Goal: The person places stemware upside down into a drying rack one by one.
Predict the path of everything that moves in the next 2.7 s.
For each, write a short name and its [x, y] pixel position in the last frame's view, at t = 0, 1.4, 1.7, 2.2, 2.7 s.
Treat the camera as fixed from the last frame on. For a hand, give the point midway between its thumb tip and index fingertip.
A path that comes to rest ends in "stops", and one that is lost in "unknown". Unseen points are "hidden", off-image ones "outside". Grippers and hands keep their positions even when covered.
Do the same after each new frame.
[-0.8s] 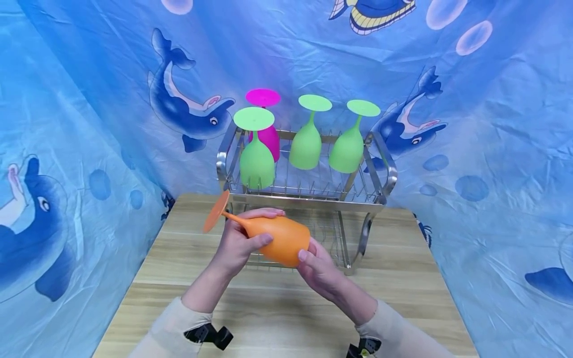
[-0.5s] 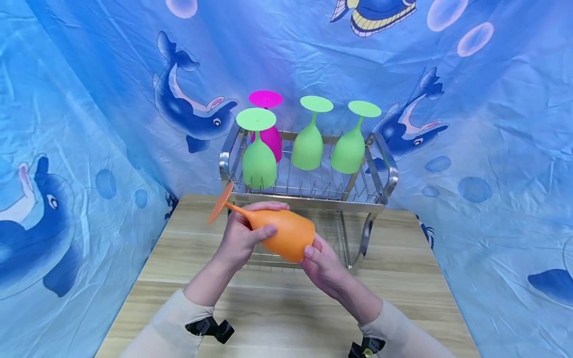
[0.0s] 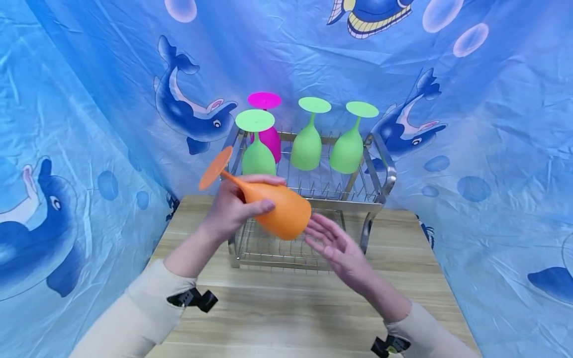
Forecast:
orange plastic wine glass: [267, 204] [309, 146] [307, 149] [304, 158] [305, 162]
left hand: [276, 191] [322, 139] [318, 143] [315, 153] [315, 158]
right hand: [311, 231] [386, 169] stops

